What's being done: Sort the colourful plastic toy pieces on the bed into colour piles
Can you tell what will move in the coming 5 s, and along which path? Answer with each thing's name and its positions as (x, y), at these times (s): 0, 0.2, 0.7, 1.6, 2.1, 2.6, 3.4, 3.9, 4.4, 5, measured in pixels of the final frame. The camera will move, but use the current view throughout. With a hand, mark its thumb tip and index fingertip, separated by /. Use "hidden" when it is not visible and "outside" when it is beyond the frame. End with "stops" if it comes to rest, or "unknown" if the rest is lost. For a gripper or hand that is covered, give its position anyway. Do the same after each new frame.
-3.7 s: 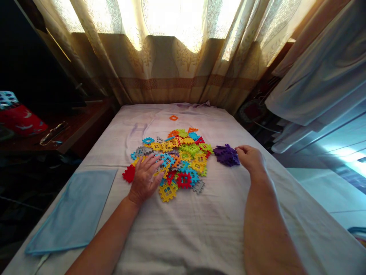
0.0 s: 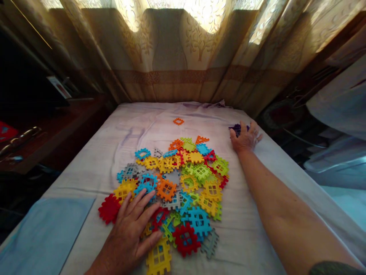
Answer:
yellow window tile: (208, 205) (208, 205) (208, 205) (208, 205) (211, 216) (252, 206) (292, 272) stops
yellow window tile: (212, 189) (212, 189) (212, 189) (212, 189) (212, 189) (212, 189) (209, 205) (249, 201) (255, 207) (264, 218)
left hand: (156, 227)/(160, 204) (157, 225)/(160, 203) (152, 207)/(152, 191) (140, 237)/(146, 214) (135, 235)/(140, 215) (133, 236)/(138, 216) (132, 236)/(138, 215) (131, 236)/(138, 216) (133, 236)/(139, 215) (161, 247)/(154, 214)
right hand: (230, 130)/(238, 123) (214, 139)/(214, 135) (188, 155)/(184, 152) (213, 210)/(214, 198) (210, 213)/(212, 196) (244, 199)/(249, 189) (202, 219)/(207, 201) (243, 201)/(247, 188) (233, 199)/(231, 185) (176, 218)/(172, 203)

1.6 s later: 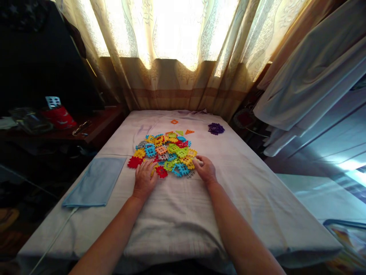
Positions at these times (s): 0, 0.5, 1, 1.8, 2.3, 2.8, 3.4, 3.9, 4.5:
yellow window tile: (188, 161) (191, 160) (213, 158) (213, 159) (213, 159) (213, 159) (213, 159) (213, 159) hidden
yellow window tile: (195, 162) (195, 162) (195, 162) (192, 163) (212, 158) (214, 158) (215, 158) (215, 158) hidden
yellow open-frame tile: hidden hidden (192, 153) (192, 153) (192, 153) (192, 153) (192, 153) (193, 153) (214, 152)
left hand: (154, 171)/(157, 163) (152, 170)/(154, 163) (151, 169)/(153, 163) (151, 169)/(152, 163) (150, 169)/(152, 163) (151, 169)/(153, 163) (165, 178)/(161, 163) (163, 177)/(161, 165) (162, 176)/(160, 165)
right hand: (193, 160)/(194, 158) (191, 161)/(192, 155) (212, 160)/(215, 156) (187, 166)/(190, 159) (210, 158)/(213, 153) (204, 157)/(204, 151) (173, 163)/(171, 158) (192, 155)/(193, 151) (214, 154)/(218, 152)

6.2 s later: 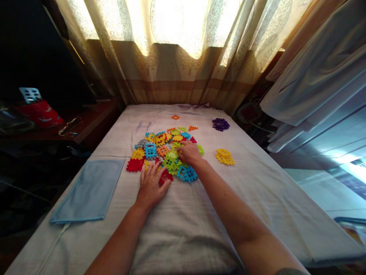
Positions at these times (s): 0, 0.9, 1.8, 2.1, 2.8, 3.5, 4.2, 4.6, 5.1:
small yellow toy piece: (179, 150) (226, 148) hidden hidden hidden hidden hidden hidden hidden
yellow square tile: (178, 138) (178, 138) (177, 138) (177, 139) (222, 146) (221, 149) stops
yellow four-pane tile: hidden hidden hidden hidden hidden (158, 172) (158, 172) (158, 170) (215, 145)
left hand: (167, 180)/(166, 168) (166, 178)/(164, 167) (158, 171)/(158, 163) (158, 171)/(159, 163) (159, 172)/(159, 164) (141, 166)/(142, 160) stops
right hand: (179, 152)/(177, 152) (227, 153)/(226, 152) (177, 141)/(179, 138) (175, 141)/(178, 141) (228, 144)/(226, 145) (196, 147)/(194, 147) (171, 169)/(167, 160) (160, 175)/(160, 172) (216, 149)/(213, 148)

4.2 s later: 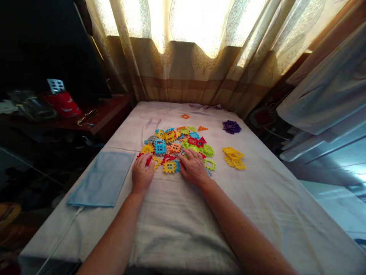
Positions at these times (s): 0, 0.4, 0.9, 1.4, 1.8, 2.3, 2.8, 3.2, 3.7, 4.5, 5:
yellow four-pane tile: (170, 167) (168, 166) (226, 147) (223, 157) stops
yellow triangle piece: (157, 162) (157, 162) (157, 162) (157, 162) (157, 162) (156, 164) (229, 151) hidden hidden hidden hidden
yellow toy piece: hidden hidden hidden hidden hidden hidden hidden hidden hidden (150, 147) (161, 148)
solid red square tile: (145, 159) (145, 159) (145, 158) (146, 159) (144, 160) (145, 159) (147, 158) (147, 161) (148, 166) stops
left hand: (152, 161)/(153, 155) (152, 161)/(153, 155) (153, 161)/(153, 155) (146, 160)/(147, 153) (141, 160)/(141, 152) (142, 160)/(141, 151) (155, 166)/(151, 155) (154, 168)/(154, 163) (139, 160)/(135, 152) (138, 159)/(132, 152) (141, 158)/(137, 151)
right hand: (179, 166)/(176, 157) (168, 171)/(168, 169) (226, 151)/(223, 149) (228, 161)/(224, 159) (173, 162)/(171, 161) (154, 170)/(155, 161) (225, 156)/(231, 151) (227, 159)/(233, 154) (160, 155)/(158, 150) (146, 157)/(149, 149) (167, 148)/(166, 148)

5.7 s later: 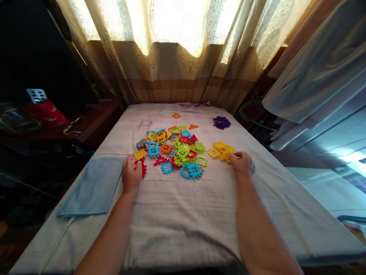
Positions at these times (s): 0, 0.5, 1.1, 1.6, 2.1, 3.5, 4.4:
solid yellow square tile: (140, 154) (141, 155) (178, 162) (218, 148) (220, 147) hidden hidden
yellow lattice tile: hidden hidden (162, 136) (162, 136) (162, 136) (219, 147) (220, 152)
left hand: (138, 162)/(135, 155) (143, 158)/(140, 151) (176, 167)/(176, 149) (172, 162)/(170, 147) (149, 139)/(147, 133) (184, 149)/(183, 146) (158, 139)/(158, 137)
right hand: (231, 154)/(233, 155) (231, 151)/(230, 151) (184, 160)/(183, 158) (221, 148)/(220, 147) (231, 149)/(230, 148) (221, 147)/(218, 148) (239, 153)/(236, 151)

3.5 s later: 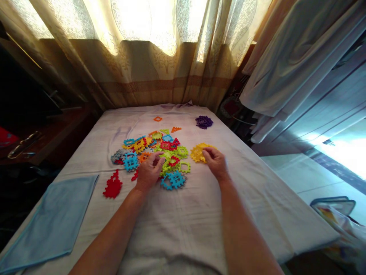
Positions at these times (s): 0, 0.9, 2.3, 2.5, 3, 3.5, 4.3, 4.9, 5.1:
yellow toy tile: (139, 145) (139, 145) (204, 150) (204, 150) (204, 150) (204, 150) hidden hidden hidden
small yellow toy piece: hidden hidden hidden hidden (140, 147) (139, 147) (178, 160) (216, 156) (213, 156)
left hand: (163, 159)/(163, 155) (137, 149)/(136, 146) (163, 159)/(163, 157) (146, 154)/(145, 153) (139, 152)/(138, 148) (140, 151)/(138, 150) (175, 164)/(174, 162) (151, 153)/(152, 147) (149, 155)/(149, 149)
right hand: (202, 152)/(200, 152) (222, 154)/(220, 151) (210, 151)/(208, 150) (217, 152)/(215, 152) (220, 152)/(218, 152) (222, 151)/(218, 149) (181, 159)/(181, 154) (217, 151)/(216, 149) (218, 151)/(219, 148)

